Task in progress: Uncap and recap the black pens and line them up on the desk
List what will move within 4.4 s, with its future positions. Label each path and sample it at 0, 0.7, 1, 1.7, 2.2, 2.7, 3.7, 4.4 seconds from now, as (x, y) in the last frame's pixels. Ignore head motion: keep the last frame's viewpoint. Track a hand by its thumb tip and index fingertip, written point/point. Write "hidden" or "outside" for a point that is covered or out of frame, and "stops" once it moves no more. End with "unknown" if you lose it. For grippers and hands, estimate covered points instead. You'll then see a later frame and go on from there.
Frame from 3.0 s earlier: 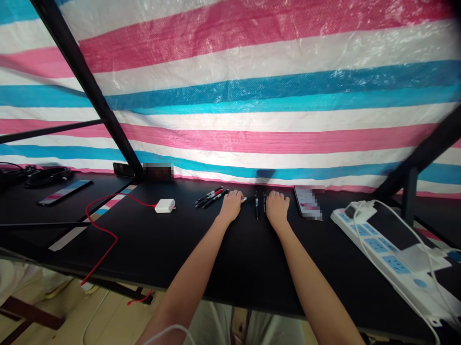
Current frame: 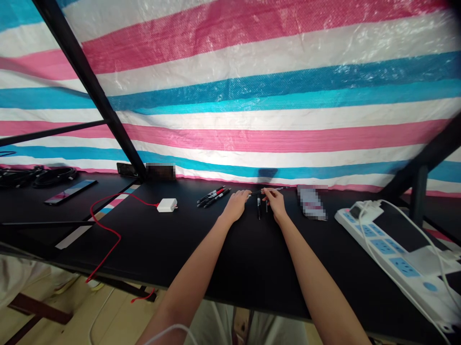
black pen: (251, 195) (251, 195) (252, 194) (246, 186) (240, 183) (243, 186) (225, 192) hidden
thin pen refill: (274, 190) (275, 188) (273, 188) (266, 168) (248, 170) hidden hidden hidden
thin pen refill: (267, 206) (267, 206) (267, 206) hidden hidden hidden hidden (264, 195)
left hand: (247, 198)/(252, 195) (247, 199)/(252, 195) (248, 198)/(253, 195) (243, 190)/(245, 183) (238, 187)/(238, 181) (244, 190)/(244, 187) (224, 195)/(224, 193) (255, 205)/(256, 201)
right hand: (265, 189)/(262, 190) (264, 188)/(261, 190) (263, 189)/(258, 190) (265, 190)/(260, 192) (263, 197)/(258, 197) (259, 198)/(260, 193) (261, 199)/(255, 197) (268, 200)/(269, 199)

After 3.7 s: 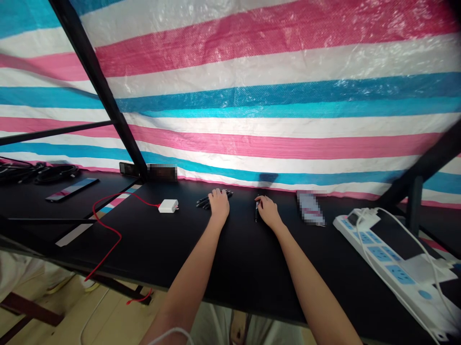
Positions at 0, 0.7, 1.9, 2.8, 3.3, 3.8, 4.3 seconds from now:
black pen: (256, 210) (254, 208) (247, 200) stops
thin pen refill: hidden (265, 199) (261, 187) (277, 190) stops
left hand: (225, 198)/(225, 195) (255, 208)/(256, 205) (248, 200)/(249, 199) stops
right hand: (261, 203)/(256, 200) (268, 204)/(269, 203) (266, 193)/(260, 197) (269, 191)/(265, 190) stops

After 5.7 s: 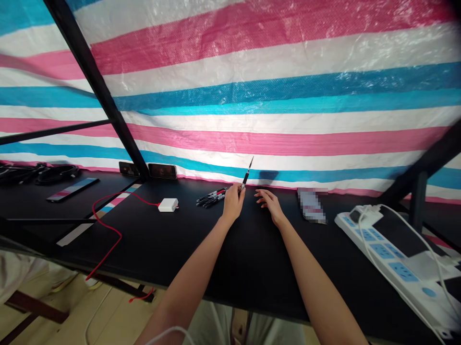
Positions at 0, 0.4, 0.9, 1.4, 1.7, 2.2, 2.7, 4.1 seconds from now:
black pen: (243, 183) (243, 185) (235, 190) (235, 193) (234, 194) hidden hidden hidden
left hand: (244, 189)/(244, 188) (244, 189)/(243, 188) (236, 193)/(237, 189) (235, 196)/(236, 193) (233, 195)/(233, 193) (230, 196)/(231, 194) (227, 196)/(232, 193) (248, 204)/(245, 206)
right hand: (262, 191)/(257, 190) (261, 192)/(255, 192) (260, 193)/(255, 193) (260, 193)/(254, 193) (261, 193)/(254, 193) (260, 193)/(253, 194) (258, 194)/(252, 195) (256, 195)/(256, 204)

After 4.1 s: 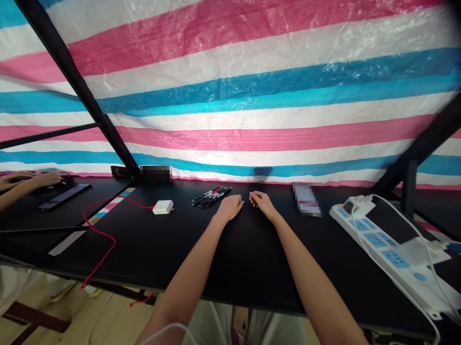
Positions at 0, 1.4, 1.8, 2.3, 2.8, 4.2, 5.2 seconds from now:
black pen: hidden (235, 189) (247, 191) (248, 193) (244, 191) (250, 207) (253, 206)
thin pen refill: hidden hidden hidden (259, 188) (266, 188) (253, 207) (255, 209)
left hand: (243, 202)/(240, 204) (232, 193)/(228, 194) (244, 194)/(241, 193) (246, 196)/(244, 194) (241, 193)/(239, 194) (247, 200)/(245, 203) (239, 196)/(236, 196)
right hand: (250, 193)/(251, 201) (250, 193)/(249, 201) (257, 186)/(252, 191) (260, 185)/(252, 186) (284, 183)/(274, 185) (251, 198)/(248, 195) (249, 196)/(248, 192)

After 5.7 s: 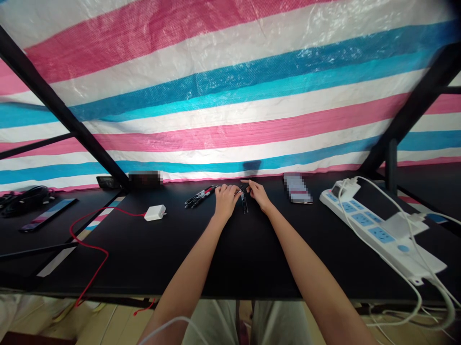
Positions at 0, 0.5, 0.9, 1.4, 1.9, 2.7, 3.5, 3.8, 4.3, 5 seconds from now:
black pen: (238, 191) (235, 188) (235, 202) (241, 203) stops
black pen: hidden (197, 198) (197, 198) (197, 198) (198, 196) (237, 191) (231, 193) (234, 200) (240, 201) (240, 201)
red pen: (204, 196) (204, 196) (204, 196) (204, 196) (204, 196) (204, 196) (204, 196) (204, 196) (203, 194) (233, 187)
thin pen refill: (249, 185) (265, 185) (254, 197) (250, 201) (250, 202) (250, 202) (250, 202) hidden hidden hidden
thin pen refill: hidden hidden hidden hidden hidden (249, 184) (253, 190) (250, 199) stops
left hand: (242, 193)/(240, 192) (236, 190)/(233, 192) (234, 190)/(231, 199) (241, 196)/(238, 198) (208, 193)/(202, 192) (240, 192)/(236, 193) (230, 192)/(227, 198) (235, 194)/(232, 199) (223, 193)/(221, 191) (233, 189)/(230, 190)
right hand: (250, 180)/(242, 181) (281, 175)/(271, 180) (254, 182)/(249, 185) (246, 191)/(245, 187) (247, 192)/(245, 188) (250, 180)/(247, 187) (253, 186)/(253, 180) (248, 190)/(247, 184) (251, 192)/(248, 189) (247, 185)/(245, 184)

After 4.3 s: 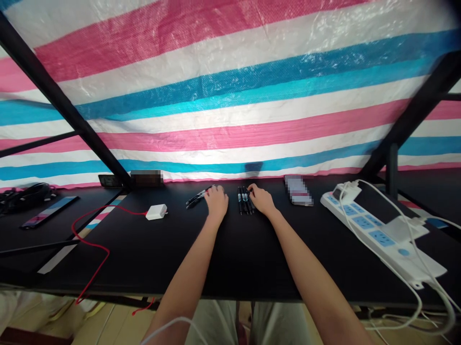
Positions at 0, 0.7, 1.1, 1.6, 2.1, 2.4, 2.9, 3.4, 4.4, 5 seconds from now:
red pen: (205, 194) (235, 188) (242, 192) (227, 186) (239, 198) stops
black pen: (196, 201) (196, 201) (196, 201) (196, 201) (196, 201) (196, 201) (204, 192) (244, 190) (238, 187) (240, 199)
thin pen refill: hidden hidden (254, 187) (267, 194) (256, 199) stops
thin pen refill: hidden hidden hidden hidden hidden hidden hidden (251, 185) (272, 194) (258, 201)
left hand: (225, 194)/(222, 191) (235, 190)/(232, 191) (242, 195)/(238, 194) (229, 187)/(225, 192) (240, 196)/(235, 198) (231, 193)/(229, 194) (207, 194)/(205, 193) (238, 192)/(238, 190) (231, 190)/(228, 191) (237, 196)/(232, 201)
right hand: (252, 193)/(249, 190) (249, 186)/(246, 185) (256, 179)/(247, 184) (282, 176)/(268, 180) (254, 188)/(254, 182) (253, 190)/(250, 185) (254, 192)/(250, 184) (252, 184)/(249, 191) (282, 178)/(273, 180) (256, 190)/(254, 187)

